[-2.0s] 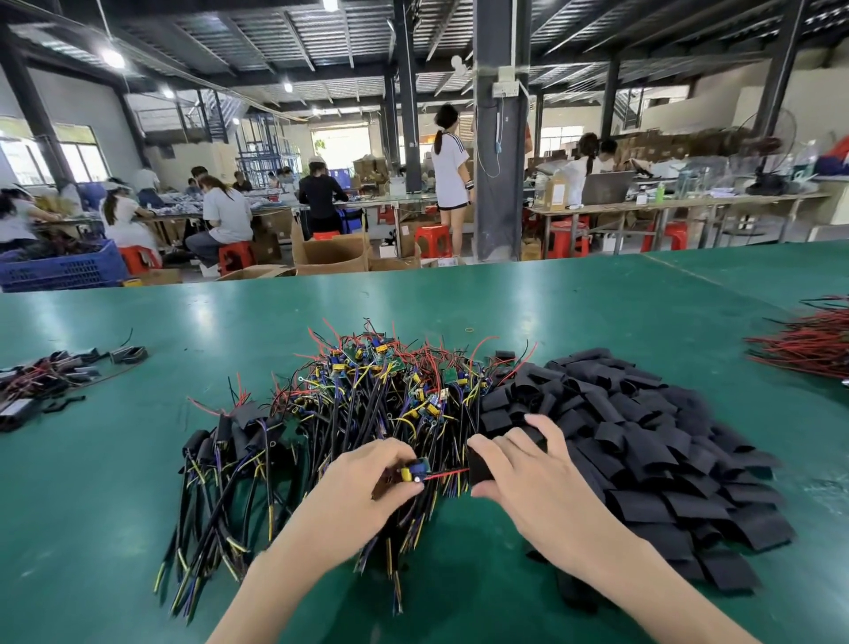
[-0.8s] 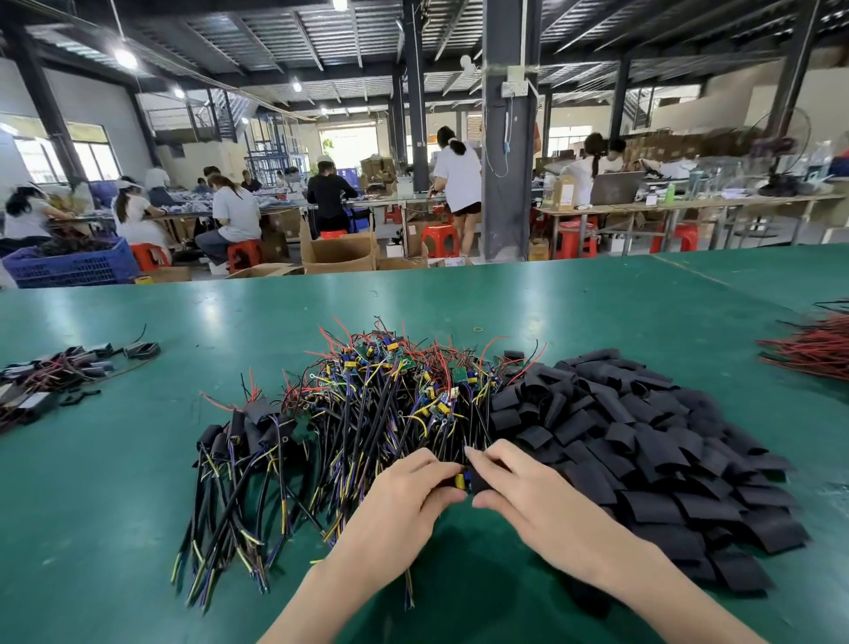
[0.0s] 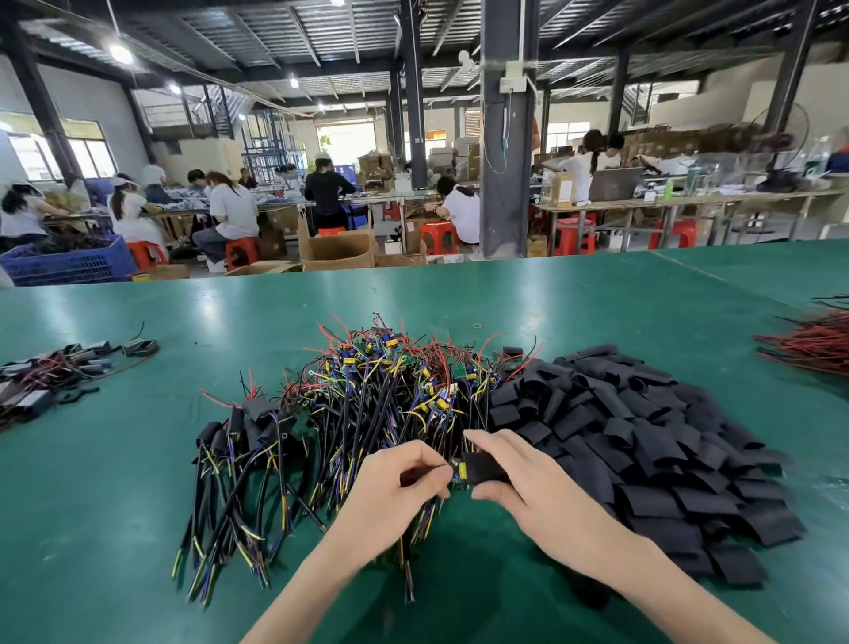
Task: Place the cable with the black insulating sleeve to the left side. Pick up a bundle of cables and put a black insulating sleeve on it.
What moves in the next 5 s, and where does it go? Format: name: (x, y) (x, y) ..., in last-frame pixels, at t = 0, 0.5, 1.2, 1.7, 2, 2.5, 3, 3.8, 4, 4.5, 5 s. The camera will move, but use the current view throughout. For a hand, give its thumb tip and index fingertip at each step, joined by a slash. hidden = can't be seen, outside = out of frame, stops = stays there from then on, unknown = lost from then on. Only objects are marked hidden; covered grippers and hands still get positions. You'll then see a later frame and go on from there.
cable bundle with small circuit board: (458, 470) (459, 474) (243, 391) hidden hidden hidden hidden hidden hidden hidden hidden
black insulating sleeve: (484, 467) (481, 471) (245, 364) (268, 407) stops
cable bundle with small circuit board: hidden hidden hidden hidden (380, 340) (368, 212) (406, 422) (408, 443) (407, 443) (409, 444) (419, 451)
black insulating sleeve: hidden hidden hidden hidden hidden hidden (537, 497) (503, 503) (502, 508) (511, 457) (506, 446)
left hand: (447, 469)/(450, 480) (456, 467)/(459, 486) (245, 395)/(240, 394) (348, 338)/(345, 341) (395, 332)/(374, 336) (362, 175)/(377, 176) (369, 449)/(413, 416) (412, 443)/(413, 452) (413, 446)/(415, 454) (417, 446)/(420, 448) (430, 448)/(431, 455)
right hand: (465, 480)/(459, 424) (464, 480)/(473, 443) (505, 455)/(521, 381) (501, 501)/(510, 432) (507, 473)/(510, 414) (524, 468)/(514, 447) (533, 519)/(508, 486) (495, 500)/(486, 479) (494, 517)/(489, 489) (489, 465)/(489, 438) (489, 460)/(492, 443)

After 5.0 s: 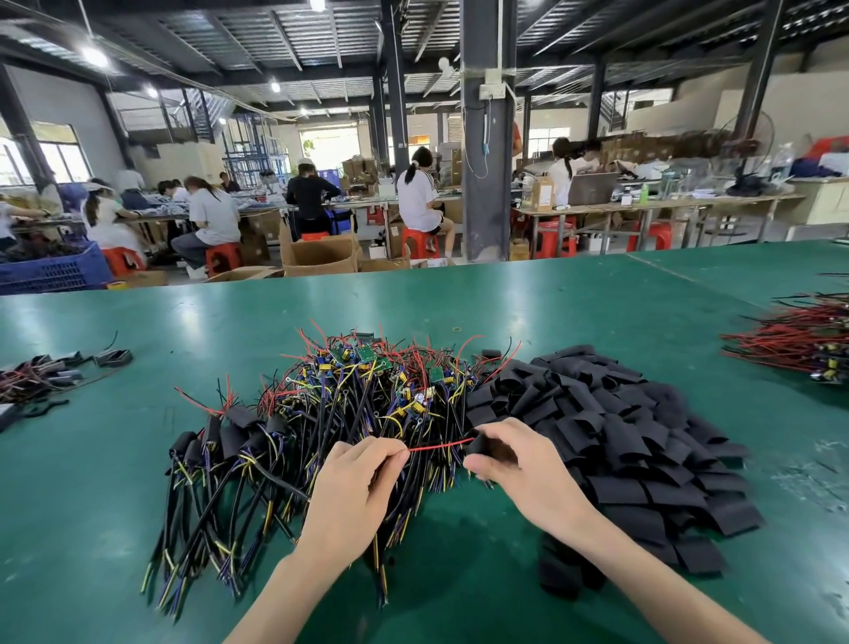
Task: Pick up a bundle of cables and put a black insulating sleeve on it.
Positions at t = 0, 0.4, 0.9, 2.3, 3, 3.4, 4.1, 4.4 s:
cable bundle with small circuit board: (393, 455) (412, 467) (414, 469) (432, 469) (430, 474) (430, 474) (410, 469) (267, 378)
black insulating sleeve: (479, 447) (443, 461) (467, 462) (458, 467) (450, 469) (447, 471) (430, 462) (284, 360)
left hand: (403, 451)/(405, 459) (427, 474)/(438, 450) (434, 484)/(414, 467) (432, 477)/(431, 437) (421, 472)/(428, 470) (420, 470)/(427, 471) (417, 464)/(417, 466) (268, 382)/(261, 367)
right hand: (463, 462)/(466, 445) (429, 504)/(429, 463) (452, 476)/(450, 442) (443, 481)/(435, 436) (441, 492)/(438, 449) (436, 492)/(434, 443) (443, 507)/(431, 434) (439, 473)/(447, 395)

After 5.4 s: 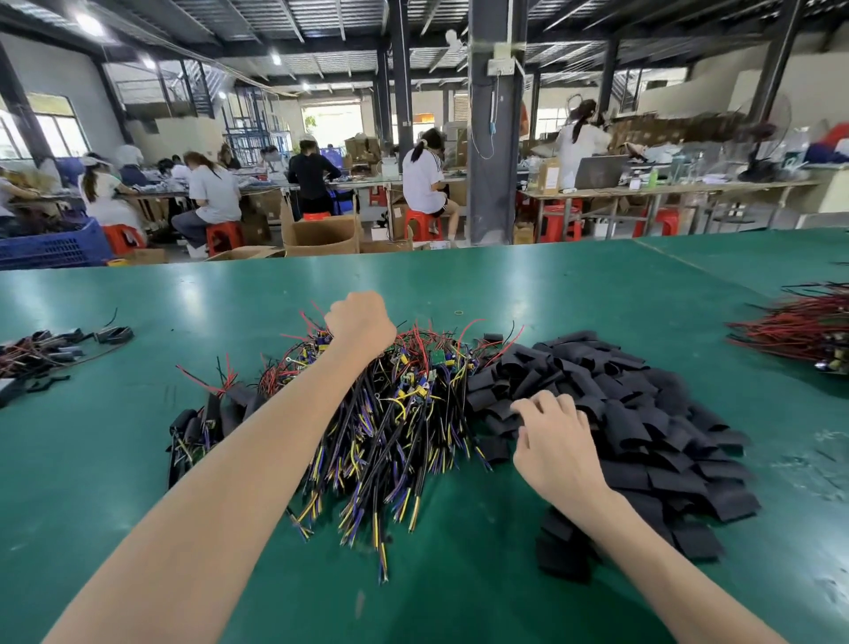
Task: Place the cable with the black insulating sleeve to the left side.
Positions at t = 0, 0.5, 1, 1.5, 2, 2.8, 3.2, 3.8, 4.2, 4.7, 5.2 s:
cable bundle with small circuit board: (370, 332) (373, 324) (335, 322) (388, 435) (385, 434) (391, 438) (420, 452) (427, 458) (431, 449) (440, 460) (436, 456)
black insulating sleeve: hidden hidden (490, 426) (486, 428) (483, 424) (487, 427) (453, 449) (482, 432) (470, 447) (473, 460) (457, 454)
left hand: (374, 327)/(369, 323) (375, 315)/(369, 318) (354, 306)/(357, 319) (375, 445)/(403, 427) (376, 442)/(394, 427) (385, 449)/(401, 431) (434, 457)/(440, 445) (439, 476)/(428, 457) (426, 464)/(435, 439) (434, 469)/(441, 443) (440, 469)/(442, 432)
right hand: (522, 430)/(512, 402) (486, 449)/(479, 408) (476, 448)/(470, 410) (472, 439)/(474, 405) (463, 436)/(471, 408) (465, 445)/(472, 417) (447, 472)/(444, 438) (465, 445)/(468, 415) (451, 464)/(450, 425) (449, 472)/(440, 439) (451, 480)/(443, 429)

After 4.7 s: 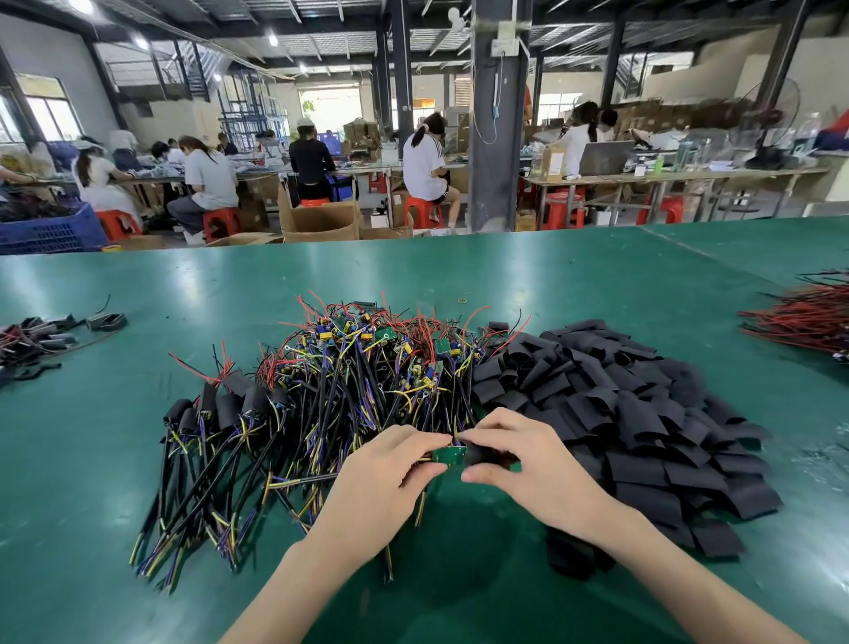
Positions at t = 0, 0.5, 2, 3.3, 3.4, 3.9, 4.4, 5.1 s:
black insulating sleeve: (483, 454) (466, 448) (469, 457) (472, 459) (472, 455) (467, 456) (462, 457) (467, 442)
left hand: (442, 464)/(450, 437) (448, 464)/(450, 425) (430, 458)/(435, 464) (425, 433)/(427, 451) (439, 446)/(440, 455) (438, 452)/(436, 476) (432, 450)/(430, 470) (446, 446)/(438, 457)
right hand: (458, 468)/(448, 433) (460, 475)/(451, 422) (472, 466)/(463, 457) (472, 462)/(482, 472) (476, 455)/(489, 470) (454, 468)/(445, 432) (450, 476)/(457, 436) (456, 461)/(460, 419)

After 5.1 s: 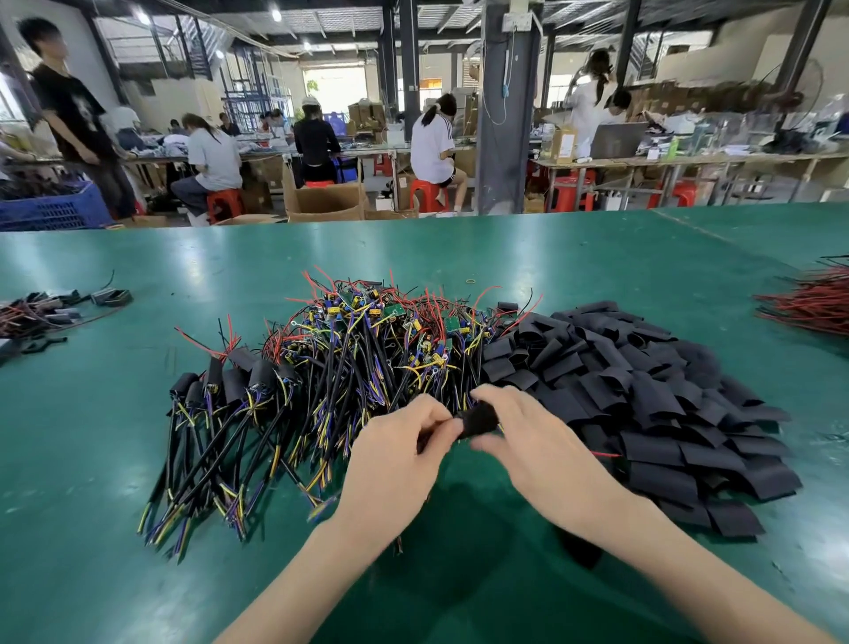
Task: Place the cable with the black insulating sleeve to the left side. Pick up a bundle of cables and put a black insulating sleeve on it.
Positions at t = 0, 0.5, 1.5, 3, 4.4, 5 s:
cable bundle with small circuit board: (455, 424) (451, 427) (222, 397) hidden hidden hidden
black insulating sleeve: (478, 418) (475, 423) (227, 374) hidden hidden hidden
cable bundle with small circuit board: hidden hidden hidden (334, 162) (391, 385) (399, 389)
black insulating sleeve: hidden hidden hidden (559, 380) (511, 395) (514, 388)
left hand: (457, 421)/(448, 433) (446, 430)/(449, 432) (231, 401)/(212, 401) (324, 178)/(365, 147) (412, 375)/(419, 382) (405, 383)/(413, 383)
right hand: (466, 437)/(471, 395) (473, 437)/(483, 425) (524, 407)/(523, 389) (562, 381)/(550, 372) (490, 416)/(495, 380) (494, 409)/(498, 370)

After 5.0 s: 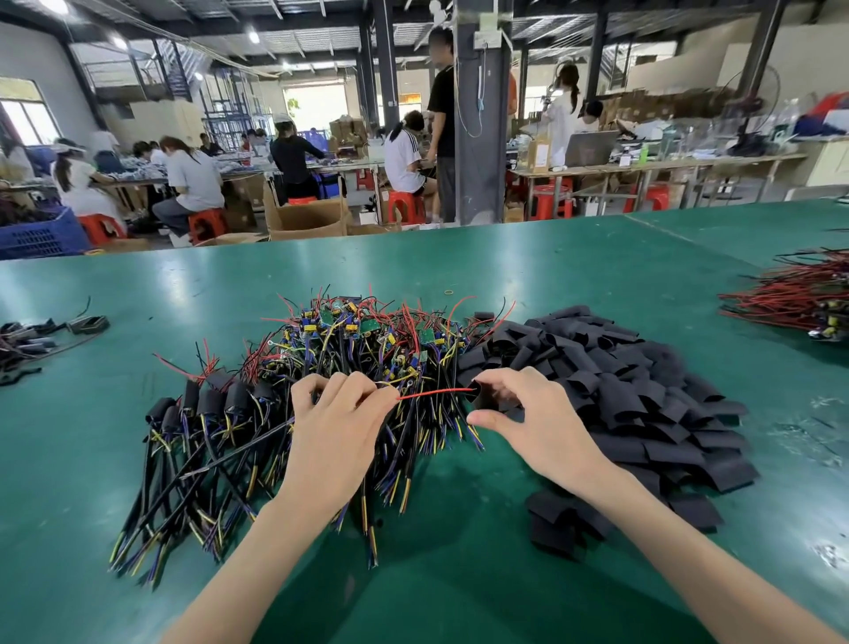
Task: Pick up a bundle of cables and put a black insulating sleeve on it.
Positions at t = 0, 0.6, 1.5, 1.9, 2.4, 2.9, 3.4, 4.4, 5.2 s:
cable bundle with small circuit board: (373, 402) (408, 423) (419, 415) (434, 416) (433, 415) (433, 419) (430, 426) (434, 422) (429, 427)
black insulating sleeve: (484, 396) (450, 426) (466, 420) (469, 422) (465, 420) (468, 419) (459, 423) (458, 428) (455, 429)
left hand: (378, 397)/(386, 396) (417, 436)/(441, 388) (414, 416)/(416, 417) (419, 424)/(423, 410) (416, 426)/(416, 411) (423, 426)/(421, 414) (420, 418)/(425, 425) stops
right hand: (466, 417)/(469, 379) (443, 450)/(439, 414) (449, 440)/(448, 401) (452, 442)/(445, 424) (448, 440)/(447, 408) (451, 442)/(453, 405) (445, 446)/(444, 406) (443, 443)/(436, 405) (443, 448)/(435, 408)

